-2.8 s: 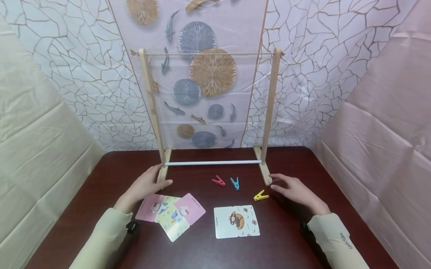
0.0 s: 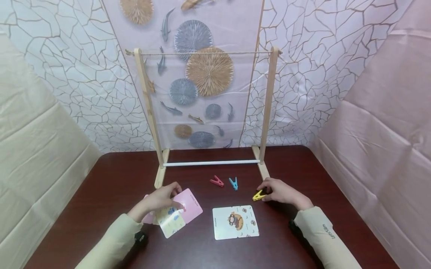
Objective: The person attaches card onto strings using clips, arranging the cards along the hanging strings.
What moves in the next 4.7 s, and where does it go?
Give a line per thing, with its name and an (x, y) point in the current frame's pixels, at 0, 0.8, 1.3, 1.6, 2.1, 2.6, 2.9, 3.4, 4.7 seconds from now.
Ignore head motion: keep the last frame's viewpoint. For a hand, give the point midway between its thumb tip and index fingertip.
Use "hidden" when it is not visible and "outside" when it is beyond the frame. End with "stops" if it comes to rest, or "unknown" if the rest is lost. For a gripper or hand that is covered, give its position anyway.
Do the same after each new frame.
pink and yellow cartoon cat card: (178, 212) (178, 203) (179, 189) (180, 180) (184, 162) (188, 145) (190, 135) (195, 118) (203, 92)
yellow clothespin: (258, 197) (259, 196) (257, 192) (258, 189) (259, 187) (260, 186) (260, 186) stops
left hand: (187, 199) (188, 190) (186, 175) (184, 168) (186, 154) (188, 137) (189, 127) (193, 111) (199, 86)
right hand: (263, 193) (266, 192) (265, 189) (265, 185) (265, 184) stops

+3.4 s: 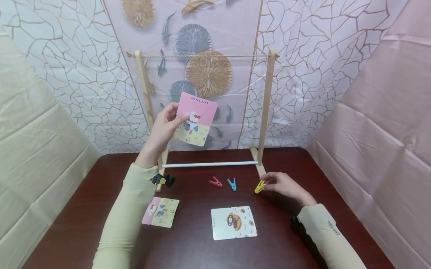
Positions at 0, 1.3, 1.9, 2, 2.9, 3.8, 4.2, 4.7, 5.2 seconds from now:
pink and yellow cartoon cat card: (195, 119) (202, 93) (203, 86) (204, 85) (205, 80) stops
yellow clothespin: (260, 187) (261, 187) (263, 188) (264, 188) (264, 187) (274, 170) (277, 161) (283, 139) (291, 109)
left hand: (193, 112) (199, 87) (199, 81) (199, 81) (201, 75) stops
right hand: (265, 182) (266, 184) (268, 184) (268, 185) (269, 183) (278, 166) (281, 156) (287, 135) (294, 105)

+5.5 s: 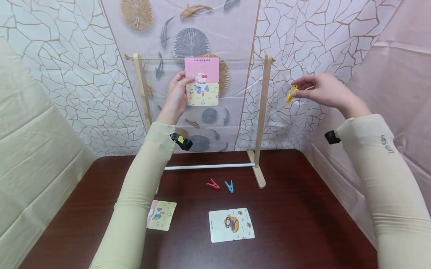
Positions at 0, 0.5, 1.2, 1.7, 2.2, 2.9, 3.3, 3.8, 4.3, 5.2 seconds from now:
yellow clothespin: (291, 94) (298, 68) (283, 53) (266, 46) (254, 42) (231, 43) (223, 47) (216, 51) (215, 52) (212, 55)
right hand: (294, 90) (303, 63) (290, 48) (272, 41) (260, 35) (238, 36) (230, 40) (223, 44) (221, 45) (217, 47)

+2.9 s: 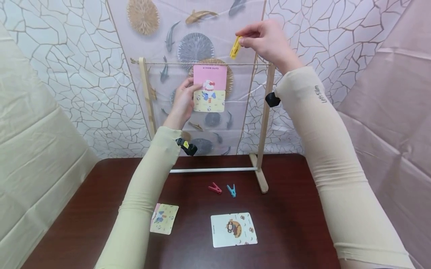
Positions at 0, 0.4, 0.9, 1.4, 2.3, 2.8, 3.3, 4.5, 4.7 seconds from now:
yellow clothespin: (236, 47) (228, 52) (221, 55) (219, 56) (216, 59) (215, 61) (214, 62) stops
right hand: (242, 41) (234, 45) (228, 48) (226, 49) (222, 51) (220, 52) (217, 52) stops

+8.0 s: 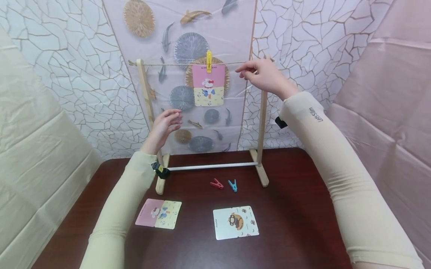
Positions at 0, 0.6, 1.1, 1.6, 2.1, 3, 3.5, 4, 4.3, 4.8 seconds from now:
left hand: (185, 113) (166, 123) (148, 136) (129, 147) (126, 159) (130, 174) (143, 178) (158, 182) (164, 186) (173, 195)
right hand: (244, 72) (254, 88) (260, 101) (265, 114) (267, 132) (269, 162) (261, 166) (249, 172) (246, 175) (243, 178)

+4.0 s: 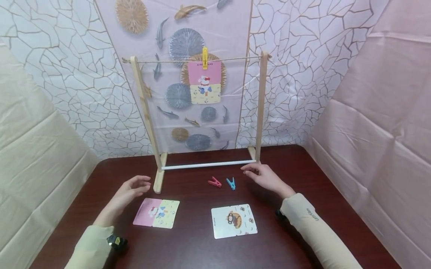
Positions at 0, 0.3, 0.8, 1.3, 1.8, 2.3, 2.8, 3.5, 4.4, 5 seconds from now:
left hand: (155, 181) (161, 185) (171, 194) (172, 201) (171, 205) (170, 206) (170, 207) (172, 206) (174, 204) (177, 200)
right hand: (247, 170) (244, 174) (242, 176) (243, 177) (244, 177) (242, 177) (241, 176) (239, 175) (233, 177) (232, 177)

